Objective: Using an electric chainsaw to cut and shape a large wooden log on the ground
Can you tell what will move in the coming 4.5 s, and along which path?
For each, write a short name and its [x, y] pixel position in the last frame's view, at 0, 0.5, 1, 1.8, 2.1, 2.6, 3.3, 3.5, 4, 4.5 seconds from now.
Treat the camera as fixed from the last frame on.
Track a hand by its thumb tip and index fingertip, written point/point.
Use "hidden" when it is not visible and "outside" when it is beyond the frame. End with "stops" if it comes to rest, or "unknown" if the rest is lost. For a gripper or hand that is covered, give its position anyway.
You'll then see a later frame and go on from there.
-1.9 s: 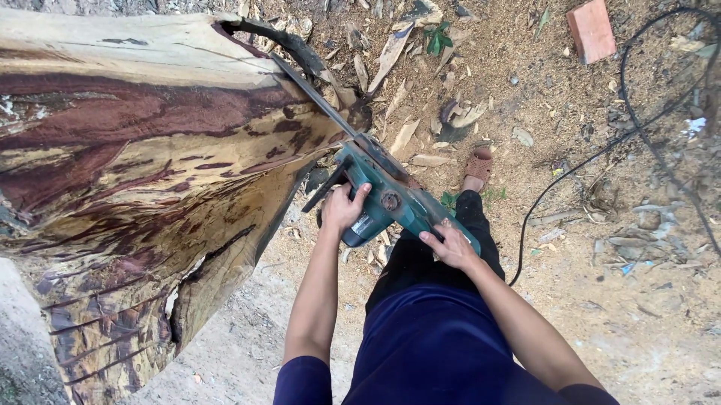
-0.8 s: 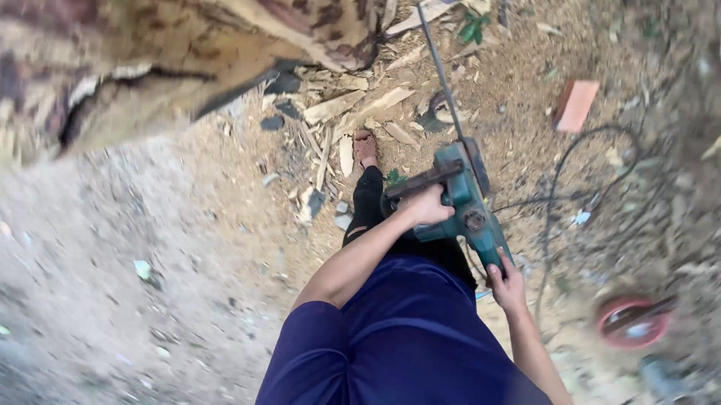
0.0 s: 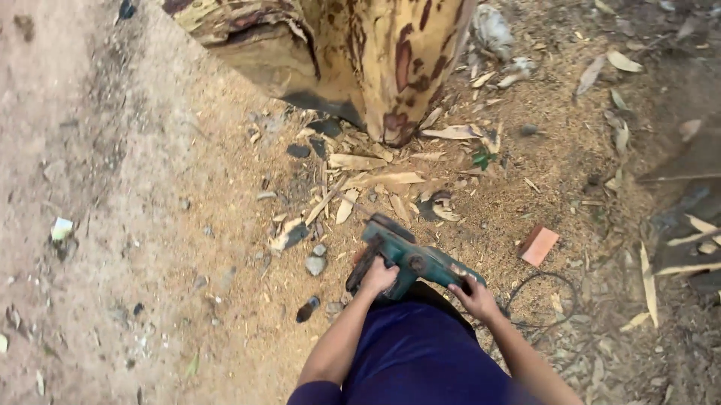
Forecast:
teal electric chainsaw: [406, 256] [366, 254] [360, 243] [397, 247] [403, 243] [415, 243] [454, 249] [488, 264] [497, 244] [422, 172]
left hand: [399, 265]/[389, 260] [355, 268]/[355, 273] [357, 261]/[353, 264] [394, 266]/[394, 272] [401, 263]/[399, 269] [412, 262]/[409, 266] [443, 263]/[434, 265] [487, 267]/[484, 265] [506, 239]/[493, 241] [442, 159]/[423, 161]
right hand: [444, 287]/[453, 279] [447, 283]/[445, 284] outside [541, 272]/[535, 272] [547, 281]/[544, 281] [556, 291]/[549, 292] [550, 296]/[561, 282] [536, 325]/[555, 298] [490, 303]/[501, 294] [394, 213]/[400, 216]

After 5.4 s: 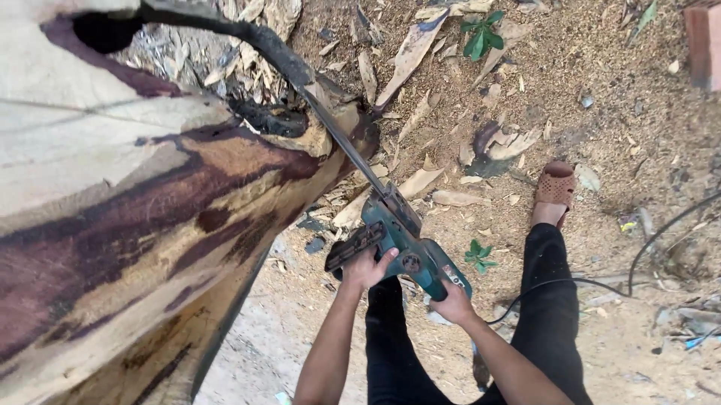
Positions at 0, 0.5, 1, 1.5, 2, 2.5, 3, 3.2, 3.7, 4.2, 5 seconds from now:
teal electric chainsaw: [399, 236] [413, 239] [411, 229] [417, 220] [420, 217] [425, 218] [431, 219] [433, 220] [434, 219] [424, 216] [425, 214]
left hand: [394, 249]/[380, 257] [419, 229]/[397, 241] [407, 237]/[390, 245] [413, 228]/[396, 239] [417, 221]/[402, 235] [419, 218]/[407, 233] [419, 222]/[412, 236] [421, 223]/[413, 239] [422, 221]/[415, 238] [418, 220]/[409, 236] [415, 214]/[406, 232]
right hand: [427, 301]/[434, 290] [440, 306]/[444, 295] [444, 294]/[447, 286] [448, 291]/[453, 283] [452, 287]/[455, 280] [459, 284]/[462, 276] [466, 282]/[471, 275] [467, 283]/[474, 275] [472, 280]/[478, 272] [462, 279]/[466, 273] [460, 278]/[464, 271]

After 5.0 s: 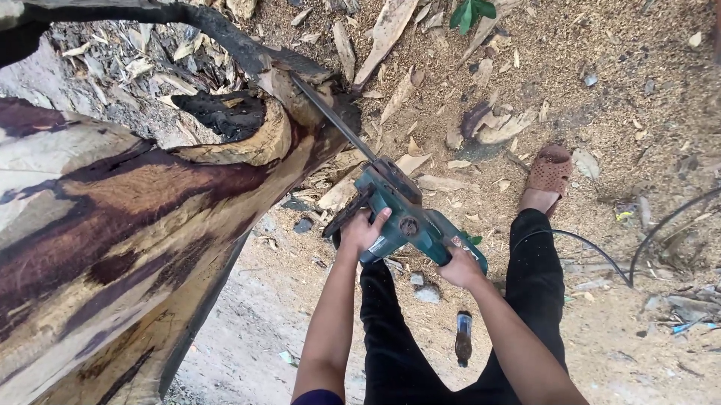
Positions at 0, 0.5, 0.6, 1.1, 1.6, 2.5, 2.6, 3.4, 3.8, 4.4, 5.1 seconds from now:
teal electric chainsaw: [397, 207] [396, 206] [397, 206] [402, 208] [405, 207] [402, 208] [404, 208] [411, 212] [411, 211] [412, 214] [395, 206]
left hand: [382, 211]/[376, 227] [383, 210]/[375, 226] [382, 210]/[375, 226] [387, 212]/[380, 228] [390, 212]/[382, 228] [389, 212]/[381, 229] [391, 212]/[382, 229] [395, 217]/[388, 232] [395, 215]/[389, 230] [397, 222]/[390, 236] [377, 210]/[370, 226]
right hand: [431, 273]/[437, 265] [431, 271]/[436, 263] [429, 271]/[435, 263] [438, 272]/[443, 263] [443, 271]/[448, 263] [439, 273]/[446, 266] [441, 273]/[449, 266] [450, 277]/[456, 272] [452, 274]/[457, 269] [449, 278]/[457, 266] [428, 270]/[436, 263]

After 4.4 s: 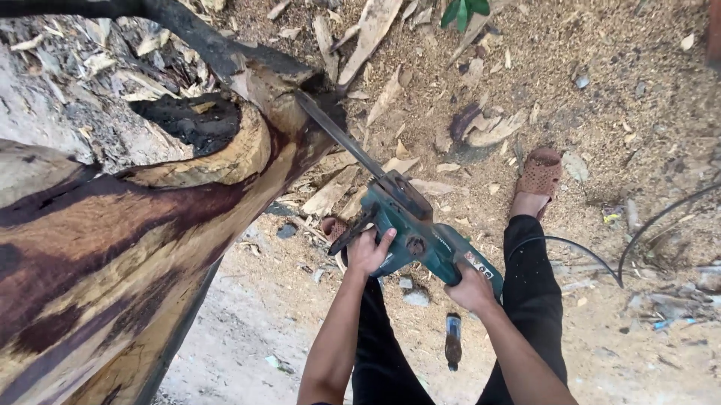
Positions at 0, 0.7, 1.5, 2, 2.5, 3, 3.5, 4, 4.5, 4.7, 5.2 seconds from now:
teal electric chainsaw: [403, 223] [386, 215] [387, 215] [384, 212] [401, 215] [391, 213] [391, 215] [382, 212] stops
left hand: [389, 233]/[381, 246] [368, 220]/[360, 236] [371, 219]/[364, 236] [368, 218]/[361, 235] [390, 213]/[383, 230] [381, 222]/[374, 221] [383, 223]/[369, 235] [366, 218]/[357, 233] stops
right hand: [443, 288]/[451, 274] [422, 281]/[429, 272] [422, 282]/[430, 274] [420, 279]/[427, 272] [436, 282]/[439, 269] [431, 277]/[436, 266] [422, 283]/[432, 270] [417, 279]/[424, 273] stops

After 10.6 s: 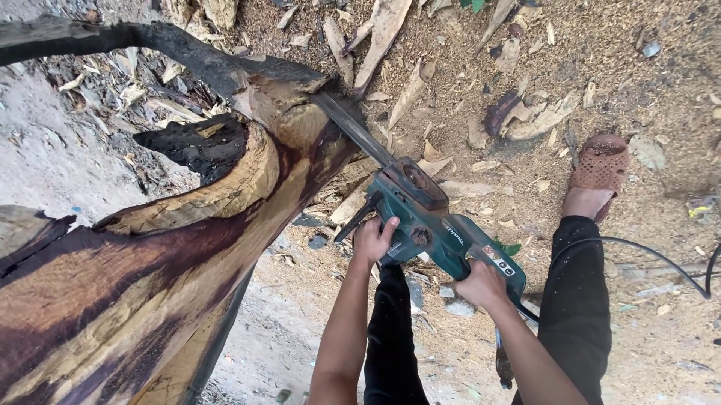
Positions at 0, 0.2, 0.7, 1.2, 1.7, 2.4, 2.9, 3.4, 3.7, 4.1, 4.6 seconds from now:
left hand: [391, 221]/[381, 238] [393, 221]/[383, 239] [398, 221]/[391, 236] [389, 215]/[382, 230] [390, 216]/[382, 232] [390, 211]/[383, 227] [394, 214]/[386, 231] [397, 213]/[389, 230] [389, 208]/[382, 226] stops
right hand: [455, 286]/[462, 279] [455, 286]/[464, 279] [457, 288]/[468, 282] [451, 282]/[459, 275] [453, 283]/[464, 277] [446, 279]/[457, 272] [451, 281]/[463, 275] [452, 281]/[465, 275] [447, 277]/[458, 270] stops

